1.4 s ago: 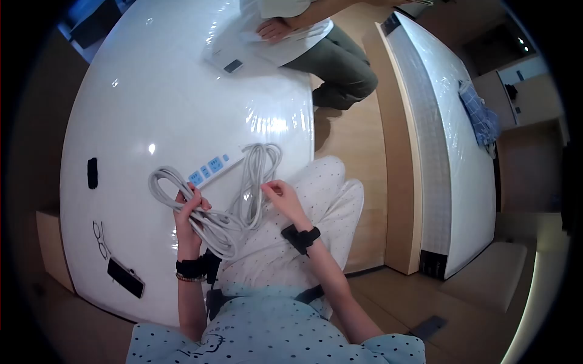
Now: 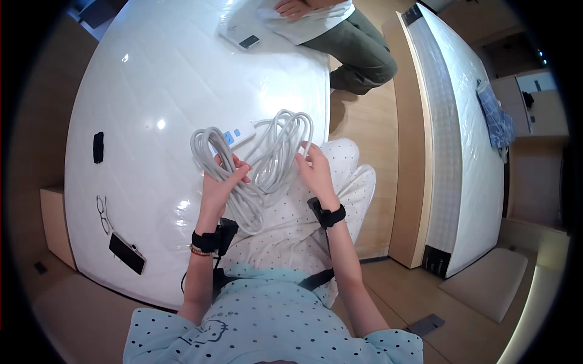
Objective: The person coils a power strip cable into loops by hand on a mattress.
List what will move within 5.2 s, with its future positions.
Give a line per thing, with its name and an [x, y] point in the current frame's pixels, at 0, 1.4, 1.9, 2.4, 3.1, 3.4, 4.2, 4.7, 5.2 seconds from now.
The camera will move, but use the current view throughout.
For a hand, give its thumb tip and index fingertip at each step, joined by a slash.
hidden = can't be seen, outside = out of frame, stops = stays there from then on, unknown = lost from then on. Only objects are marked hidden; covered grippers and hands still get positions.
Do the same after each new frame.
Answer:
white power strip with long grey cable: [248, 168] [247, 168] [239, 179] [252, 167] [250, 164] [247, 167] [247, 167] [253, 166] [256, 163]
left hand: [245, 168]/[237, 161] [252, 176]/[244, 156] [227, 175]/[223, 158] [251, 179]/[246, 165] [252, 171]/[247, 156] [245, 166]/[249, 150] [248, 183]/[246, 163] [258, 178]/[258, 159] [273, 188]/[270, 160]
right hand: [298, 154]/[299, 144] [274, 186]/[272, 183] [349, 169]/[340, 171] [306, 180]/[311, 168] [273, 195]/[270, 176] [271, 202]/[268, 183] [313, 165]/[325, 159] [300, 178]/[307, 149] [271, 193]/[270, 170]

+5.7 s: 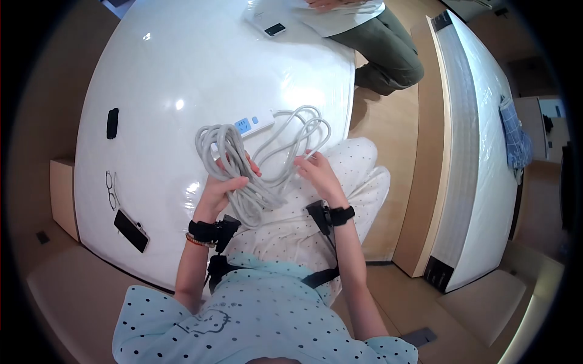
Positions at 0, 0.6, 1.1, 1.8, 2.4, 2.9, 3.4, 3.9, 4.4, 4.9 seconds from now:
white power strip with long grey cable: [246, 166] [253, 162] [257, 158] [234, 161] [231, 160] [240, 154] [259, 155] [234, 151] [237, 145] [251, 150]
left hand: [246, 182]/[247, 155] [258, 172]/[254, 154] [273, 181]/[266, 158] [238, 172]/[238, 155] [232, 170]/[236, 153] [257, 169]/[248, 150] [278, 195]/[266, 152] [249, 181]/[242, 151] [246, 165]/[228, 131] [269, 176]/[258, 135]
right hand: [299, 158]/[304, 152] [291, 160]/[285, 159] [278, 183]/[278, 164] [288, 161]/[291, 149] [288, 147]/[277, 140] [277, 163]/[280, 158] [259, 188]/[261, 159] [302, 139]/[317, 133] [299, 151]/[315, 151] [279, 155]/[281, 158]

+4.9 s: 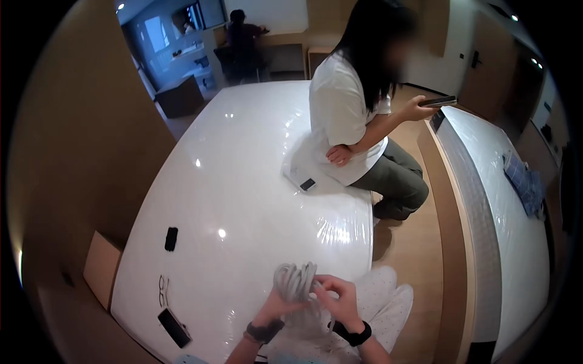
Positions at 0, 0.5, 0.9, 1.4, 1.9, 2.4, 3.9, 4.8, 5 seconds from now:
white power strip with long grey cable: [297, 284] [288, 267] [296, 267] [302, 269] [302, 269] [304, 275] [300, 264] [305, 274] [305, 276]
left hand: [308, 300]/[301, 275] [290, 262]/[286, 257] [303, 280]/[296, 268] [307, 275]/[285, 266] [305, 272]/[287, 267] [293, 291]/[293, 285] [313, 286]/[308, 286] [303, 281]/[297, 280] [308, 283]/[298, 280]
right hand: [314, 286]/[316, 288] [302, 271]/[313, 259] [309, 277]/[326, 271] [312, 278]/[312, 287] [313, 289]/[320, 280] [326, 292]/[326, 285] [330, 280]/[327, 277] [316, 278]/[317, 278] [330, 275]/[327, 271]

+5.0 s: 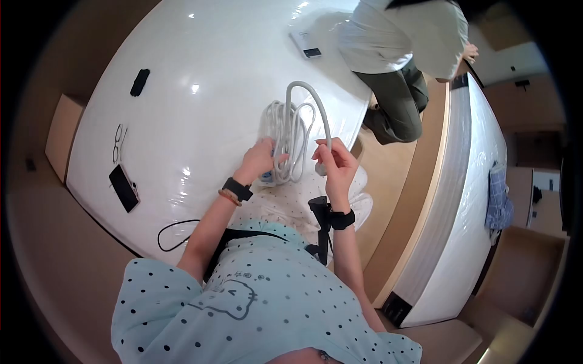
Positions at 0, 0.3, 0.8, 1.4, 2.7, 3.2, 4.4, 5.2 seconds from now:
left hand: [284, 152]/[272, 145] [295, 144]/[301, 144] [294, 160]/[299, 156] [280, 160]/[281, 151] [244, 159]/[208, 145] [251, 167]/[207, 150] [234, 176]/[200, 155] [229, 174]/[200, 155]
right hand: [320, 148]/[317, 143] [331, 145]/[323, 142] [306, 157]/[302, 159] [285, 170]/[299, 165] [302, 176]/[304, 175] [312, 159]/[312, 152] [410, 197]/[408, 193] [450, 242]/[446, 242]

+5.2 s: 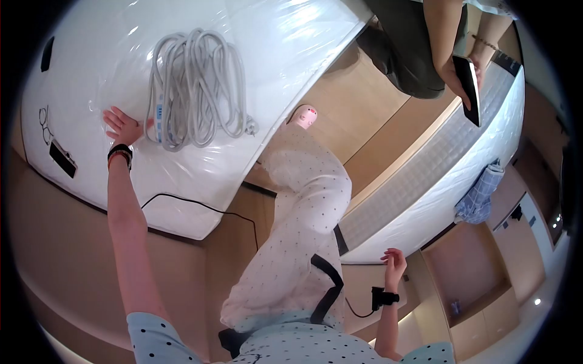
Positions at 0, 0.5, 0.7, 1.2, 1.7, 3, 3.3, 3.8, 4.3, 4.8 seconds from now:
white power strip with long grey cable: [197, 91] [197, 91] [197, 91] [193, 83] [221, 66] [173, 185] [189, 159] [172, 202] [176, 190] [170, 217]
left hand: [150, 119]/[114, 108] [153, 117]/[111, 107] [144, 125]/[106, 117] [233, 256]/[232, 257] [264, 267]/[267, 265] [184, 233]/[177, 234] [236, 206]/[235, 202] [207, 227]/[207, 211] [192, 239]/[202, 220] [185, 257]/[179, 249]
right hand: [392, 253]/[389, 250] [405, 231]/[402, 229] [368, 217]/[364, 213] [160, 111]/[222, 73] [223, 91]/[237, 63] [197, 182]/[193, 170] [218, 163]/[223, 152] [201, 234]/[196, 227] [207, 175]/[206, 162] [184, 206]/[183, 199]

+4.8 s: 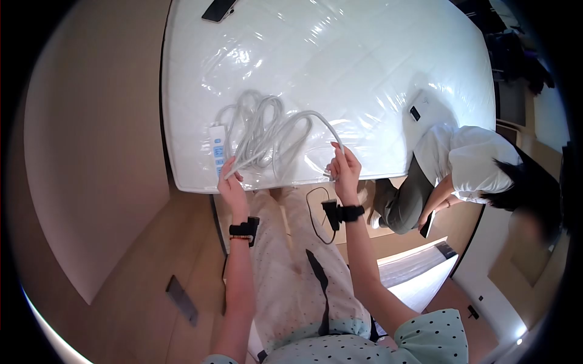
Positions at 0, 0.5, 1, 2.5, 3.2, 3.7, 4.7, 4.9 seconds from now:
white power strip with long grey cable: [261, 138] [270, 139] [278, 141] [273, 146] [287, 149] [286, 147] [279, 135] [278, 138]
left hand: [230, 168]/[235, 159] [307, 208]/[311, 200] [312, 176]/[324, 177] [324, 209]/[327, 203] [327, 181]/[331, 175] [304, 174]/[298, 157] [294, 163]/[289, 145] [313, 184]/[304, 158]
right hand: [339, 149]/[330, 146] [305, 181]/[313, 178] [330, 209]/[333, 204] [324, 192]/[322, 190] [338, 202]/[340, 199] [333, 224]/[336, 220] [334, 157]/[337, 156] [322, 153]/[319, 155]

